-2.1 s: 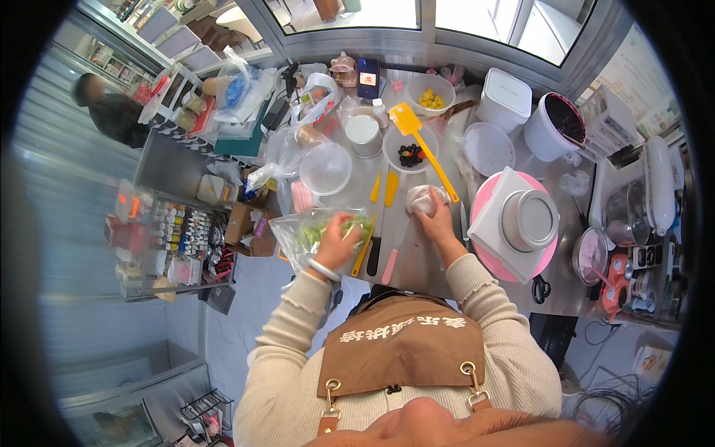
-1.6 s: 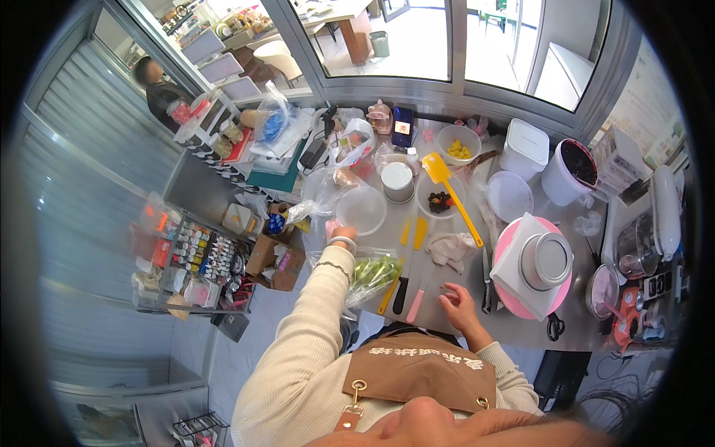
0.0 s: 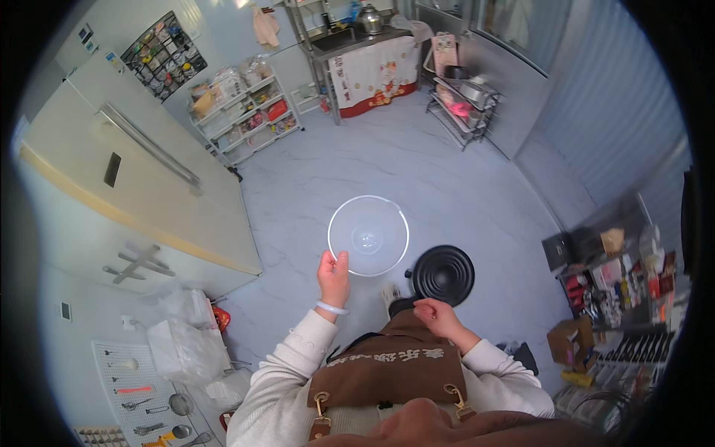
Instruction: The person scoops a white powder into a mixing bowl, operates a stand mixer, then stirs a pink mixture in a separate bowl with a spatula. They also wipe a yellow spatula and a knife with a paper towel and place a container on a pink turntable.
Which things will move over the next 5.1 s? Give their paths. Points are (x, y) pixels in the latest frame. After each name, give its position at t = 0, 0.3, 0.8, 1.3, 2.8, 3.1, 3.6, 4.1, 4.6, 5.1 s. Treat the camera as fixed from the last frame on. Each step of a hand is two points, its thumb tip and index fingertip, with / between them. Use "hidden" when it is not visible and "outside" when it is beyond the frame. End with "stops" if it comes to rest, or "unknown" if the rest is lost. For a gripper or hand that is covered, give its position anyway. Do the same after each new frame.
clear plastic bowl: (369, 236) (353, 127) (324, 64) (331, 40) (331, 44) (326, 44) (331, 44) outside outside outside
left hand: (341, 252)/(340, 264) (330, 146)/(328, 157) (310, 77)/(311, 86) (326, 46)/(322, 55) (333, 49)/(325, 50) (331, 51)/(330, 52) (336, 51)/(329, 50) outside outside outside
right hand: (413, 314)/(413, 306) (396, 200)/(397, 199) (357, 79)/(354, 84) (357, 32)/(353, 39) (334, 35)/(337, 37) (341, 30)/(340, 33) (359, 37)/(360, 41) (367, 48)/(369, 51) (358, 59)/(358, 65) (361, 64)/(364, 69)

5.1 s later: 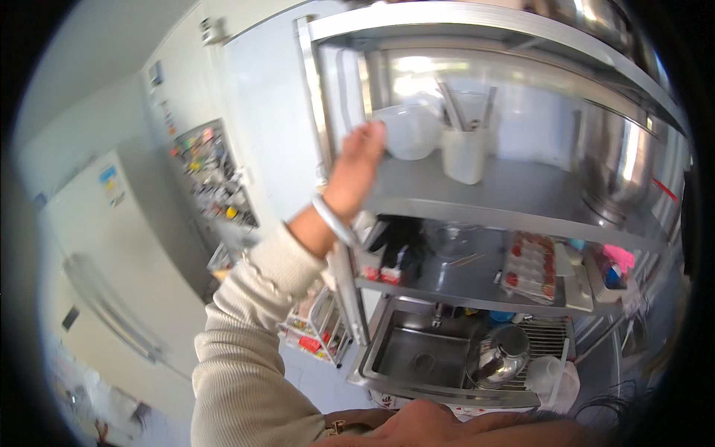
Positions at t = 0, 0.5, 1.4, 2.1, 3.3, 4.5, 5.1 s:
left hand: (377, 127)/(382, 127) outside outside unknown
right hand: (421, 408)/(423, 409) (328, 436)/(334, 431) outside unknown

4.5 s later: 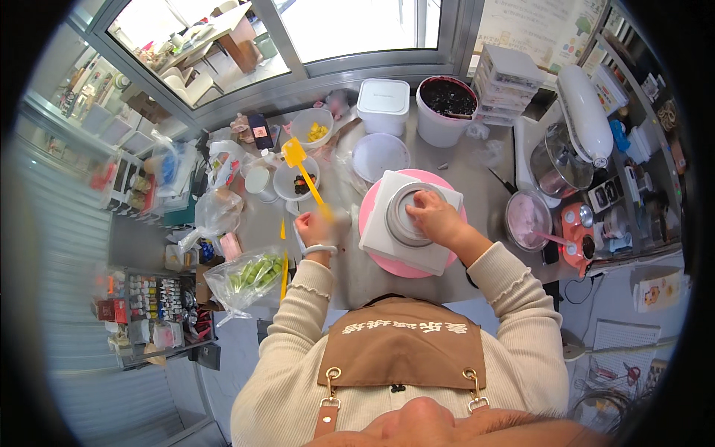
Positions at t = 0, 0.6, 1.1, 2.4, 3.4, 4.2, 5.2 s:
steel knife: (299, 221) hidden hidden (305, 249) stops
left hand: (320, 210)/(316, 211) (291, 193)/(295, 195) (349, 199)/(348, 195) (386, 251)/(401, 229) (403, 249)/(405, 220) (401, 253)/(400, 245) (398, 216)/(394, 220)
right hand: (418, 223)/(410, 212) (416, 225)/(410, 215) (430, 215)/(430, 206) (446, 245)/(451, 233) (411, 245)/(417, 213) (439, 221)/(444, 218) (413, 231)/(406, 226)

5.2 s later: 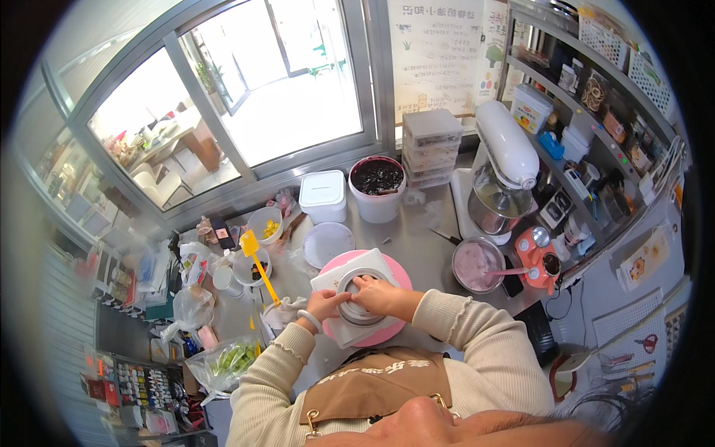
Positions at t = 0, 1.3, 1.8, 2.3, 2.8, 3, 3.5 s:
round metal cake pan: (363, 295) (299, 358) (306, 347) (300, 345) stops
pink turntable: (363, 298) (347, 294) (353, 300) (356, 298) stops
left hand: (347, 294)/(346, 298) (285, 371)/(289, 372) (295, 356)/(288, 361) (345, 300)/(336, 281) (327, 296)/(328, 278) (321, 297)/(324, 278) (326, 303)/(330, 284)
right hand: (362, 305)/(356, 301) (368, 332)/(363, 327) (420, 282)/(407, 277) (403, 262)/(374, 263) (390, 257)/(361, 260) (394, 256)/(365, 260) (390, 251)/(359, 260)

